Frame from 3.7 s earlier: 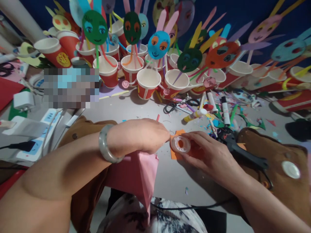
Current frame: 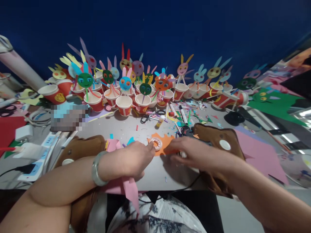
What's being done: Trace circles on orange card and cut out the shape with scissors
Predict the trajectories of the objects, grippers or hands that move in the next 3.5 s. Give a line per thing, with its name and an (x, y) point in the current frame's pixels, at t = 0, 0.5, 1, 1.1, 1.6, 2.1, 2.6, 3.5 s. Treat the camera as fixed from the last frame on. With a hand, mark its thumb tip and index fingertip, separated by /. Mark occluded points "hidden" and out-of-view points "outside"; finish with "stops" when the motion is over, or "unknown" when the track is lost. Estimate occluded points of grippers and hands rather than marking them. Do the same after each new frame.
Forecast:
slim white marker pen: hidden hidden hidden hidden (183, 114) (185, 117) (195, 128) (146, 128)
right hand: (172, 155)/(166, 155) (167, 106)/(171, 105) (178, 105)/(180, 108) (179, 104)/(180, 109) (180, 106)/(179, 106) (185, 111)/(188, 110) (187, 120)/(181, 120) (144, 131)/(147, 134)

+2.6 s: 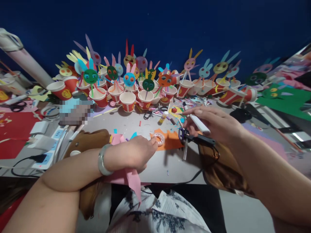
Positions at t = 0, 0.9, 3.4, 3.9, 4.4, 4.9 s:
slim white marker pen: (198, 123) (149, 123) (158, 122) (167, 123) (177, 133) (179, 148)
right hand: (190, 114)/(184, 115) (147, 127)/(150, 129) (154, 126)/(156, 130) (160, 127)/(162, 131) (168, 133)/(169, 136) (169, 145)/(171, 148)

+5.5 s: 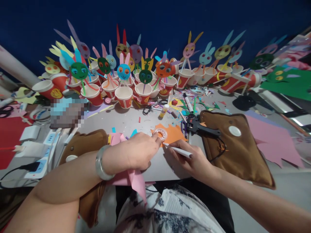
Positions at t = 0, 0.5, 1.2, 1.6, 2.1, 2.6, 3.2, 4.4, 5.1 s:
slim white marker pen: (179, 151) (172, 152) (170, 155) (180, 150) (184, 132) (182, 150) (175, 151) (183, 142) (177, 149)
left hand: (148, 157)/(159, 144) (146, 157)/(164, 132) (146, 156)/(164, 130) (145, 156)/(163, 132) (146, 155)/(163, 132) (146, 155)/(164, 132) (146, 156)/(163, 133) (148, 155)/(160, 143) (149, 155)/(159, 145)
right hand: (171, 149)/(170, 150) (167, 151)/(161, 147) (169, 154)/(159, 148) (175, 150)/(170, 148) (177, 133)/(176, 134) (175, 148)/(173, 148) (166, 151)/(162, 147) (175, 141)/(174, 143) (169, 149)/(166, 147)

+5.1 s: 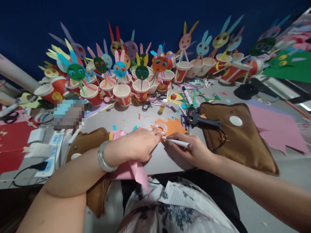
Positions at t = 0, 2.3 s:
left hand: (150, 149)/(159, 139) (150, 167)/(157, 157)

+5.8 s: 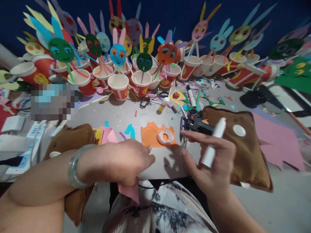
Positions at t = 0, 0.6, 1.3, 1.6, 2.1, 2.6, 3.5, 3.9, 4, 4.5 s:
slim white marker pen: hidden (183, 131) (182, 131) (181, 131) (181, 131) (201, 137) (187, 133) (196, 137) (186, 128) (160, 120)
left hand: (135, 176)/(143, 167) (136, 176)/(141, 165) (137, 175)/(143, 166) (137, 174)/(143, 166) (137, 173)/(142, 166) (140, 171)/(143, 162) (159, 175)/(167, 151) (157, 174)/(169, 152) (157, 175)/(169, 153) (155, 175)/(166, 154)

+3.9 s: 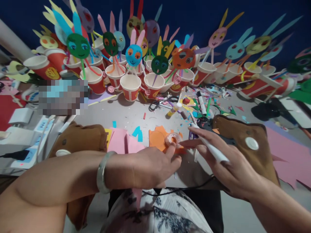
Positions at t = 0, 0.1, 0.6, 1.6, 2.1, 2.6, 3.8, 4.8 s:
slim white marker pen: (212, 148) (203, 138) (173, 126) (176, 120) (189, 122) (204, 144) (179, 171) (200, 171)
left hand: (164, 181)/(177, 160) (164, 183)/(177, 161) (163, 183)/(174, 161) (162, 184)/(175, 163) (159, 177)/(172, 164) (157, 171)/(174, 159) (157, 162)/(173, 149) (155, 162)/(172, 151)
right hand: (198, 149)/(185, 130) (194, 137)/(179, 129) (163, 131)/(171, 143) (169, 122)/(175, 129) (179, 123)/(182, 131) (192, 142)/(190, 146) (181, 168)/(167, 159) (190, 166)/(185, 164)

